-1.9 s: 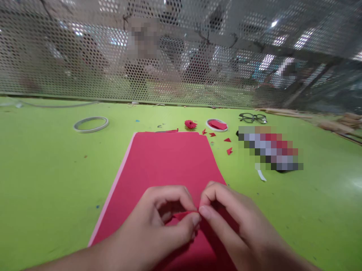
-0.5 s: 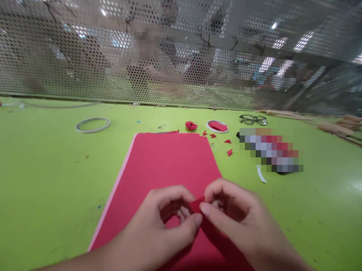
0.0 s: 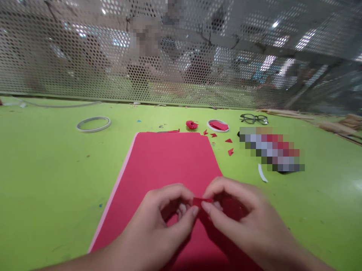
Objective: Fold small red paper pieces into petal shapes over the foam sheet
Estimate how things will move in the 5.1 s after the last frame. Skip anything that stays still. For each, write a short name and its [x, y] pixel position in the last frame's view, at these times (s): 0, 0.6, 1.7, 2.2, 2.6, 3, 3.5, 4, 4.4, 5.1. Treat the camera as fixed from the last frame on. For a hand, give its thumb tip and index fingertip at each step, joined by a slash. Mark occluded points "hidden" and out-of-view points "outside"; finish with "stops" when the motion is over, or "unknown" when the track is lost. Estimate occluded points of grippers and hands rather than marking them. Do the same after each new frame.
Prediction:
folded red paper petal: [200, 202] [198, 200] [197, 203] [199, 200] [196, 205] [198, 208] [193, 203] [195, 205] [199, 213] [196, 200]
left hand: [200, 208]/[200, 220] [200, 201]/[201, 216] [201, 210]/[203, 213] [193, 202]/[194, 207] [193, 204]/[193, 215] [203, 214]/[198, 218] [196, 204]/[192, 213] [196, 209]/[194, 223] [198, 207]/[199, 230] [197, 198]/[198, 215]
right hand: [204, 204]/[205, 212] [199, 207]/[202, 218] [205, 202]/[207, 222] [190, 211]/[210, 223] [194, 214]/[198, 216] [193, 215]/[202, 211] [201, 203]/[198, 210] [203, 209]/[204, 217] [208, 208]/[211, 227] [203, 209]/[192, 217]

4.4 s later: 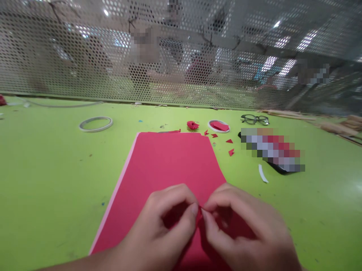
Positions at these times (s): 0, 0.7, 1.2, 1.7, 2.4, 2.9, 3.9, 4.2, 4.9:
folded red paper petal: [200, 212] [197, 199] [200, 202] [201, 206] [195, 205] [199, 206] [199, 205] [199, 201] [201, 206]
left hand: [199, 206]/[200, 229] [198, 198]/[199, 213] [195, 202]/[196, 226] [200, 203]/[198, 223] [205, 211]/[200, 214] [210, 197]/[201, 217] [218, 214]/[204, 220] [220, 209]/[202, 214] [225, 220]/[207, 224]
right hand: [209, 207]/[212, 225] [204, 208]/[193, 216] [202, 196]/[202, 212] [207, 204]/[207, 217] [210, 202]/[197, 211] [226, 216]/[203, 218] [204, 202]/[210, 210] [203, 203]/[206, 209] [209, 208]/[210, 227]

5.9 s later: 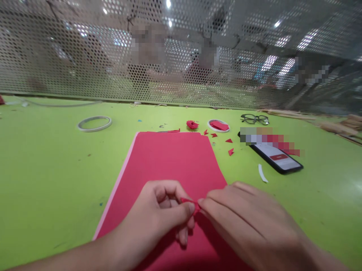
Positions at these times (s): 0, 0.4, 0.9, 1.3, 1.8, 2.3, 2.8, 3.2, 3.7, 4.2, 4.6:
folded red paper petal: [193, 204] [193, 205] [193, 206] [193, 205] [196, 205] [197, 208] [198, 213] [197, 205] [199, 200] [199, 202] [198, 207]
left hand: [201, 207]/[189, 214] [197, 212]/[186, 214] [199, 216]/[187, 217] [204, 215]/[190, 216] [206, 210]/[191, 213] [204, 214]/[193, 216] [206, 205]/[199, 224] [208, 210]/[197, 210] [205, 205]/[203, 230] [194, 204]/[201, 227] [192, 203]/[198, 226]
right hand: [224, 210]/[213, 230] [223, 214]/[201, 223] [206, 204]/[207, 230] [201, 207]/[198, 221] [199, 208]/[206, 215] [205, 212]/[208, 223] [206, 216]/[213, 225] [208, 209]/[205, 215] [207, 202]/[201, 220] [200, 202]/[199, 206] [198, 205]/[203, 206]

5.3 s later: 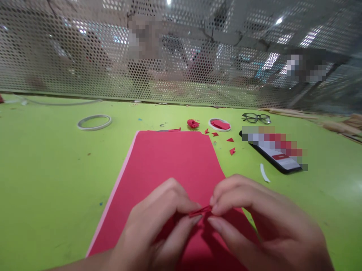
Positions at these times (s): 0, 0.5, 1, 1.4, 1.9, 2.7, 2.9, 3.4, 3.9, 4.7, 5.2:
folded red paper petal: [201, 212] [203, 210] [204, 214] [204, 214] [204, 215] [209, 221] [211, 225] [211, 226] [202, 215] [207, 210] [210, 207]
left hand: [189, 209]/[199, 229] [186, 207]/[208, 215] [192, 210]/[211, 217] [188, 210]/[210, 219] [188, 209]/[206, 221] [191, 214]/[206, 227] [195, 221]/[208, 235] [207, 224]/[211, 238] [191, 213]/[201, 232] [202, 217]/[190, 250] [200, 208]/[196, 234]
right hand: [201, 214]/[203, 209] [213, 210]/[213, 225] [203, 220]/[209, 224] [200, 217]/[204, 226] [207, 215]/[203, 236] [227, 207]/[229, 231] [221, 214]/[221, 235] [220, 205]/[214, 233] [205, 216]/[207, 227] [207, 230]/[212, 249] [214, 199]/[223, 214]

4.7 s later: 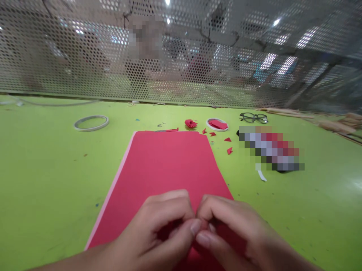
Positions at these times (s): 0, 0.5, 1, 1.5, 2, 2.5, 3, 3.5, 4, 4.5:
folded red paper petal: [201, 211] [203, 208] [218, 138] stops
small red paper rectangle: hidden hidden [217, 124] [217, 124] [218, 124] [207, 156] [198, 195] [206, 208] [200, 201] [198, 197]
left hand: [197, 217]/[185, 251] [195, 208]/[191, 234] [192, 204]/[194, 237] [193, 205]/[196, 235] [195, 206]/[195, 235] [193, 194]/[194, 178] [196, 196]/[189, 214] [188, 217]/[204, 212] [199, 211]/[198, 218] [192, 190]/[189, 200]
right hand: [203, 230]/[207, 249] [210, 199]/[219, 214] [218, 133]/[217, 132] [217, 128]/[217, 126] [220, 126]/[221, 121] [208, 158]/[212, 165] [205, 194]/[205, 200] [209, 189]/[196, 199] [211, 207]/[216, 219] [222, 196]/[207, 187]

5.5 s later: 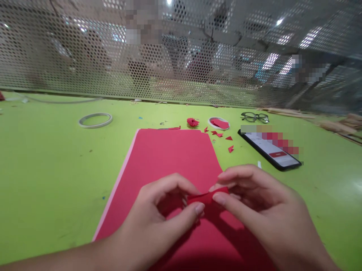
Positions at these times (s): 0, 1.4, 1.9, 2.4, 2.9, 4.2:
small red paper rectangle: [207, 197] [205, 200] [205, 202] [206, 205] [205, 210] [205, 230]
left hand: [203, 203]/[199, 205] [204, 202]/[198, 216] [202, 202]/[204, 220] [226, 189]/[213, 200] [207, 213]/[202, 238] [198, 217]/[186, 262]
right hand: [211, 193]/[219, 188] [215, 198]/[215, 205] [214, 198]/[215, 208] [212, 205]/[216, 211] [213, 209]/[214, 225] [211, 229]/[211, 247]

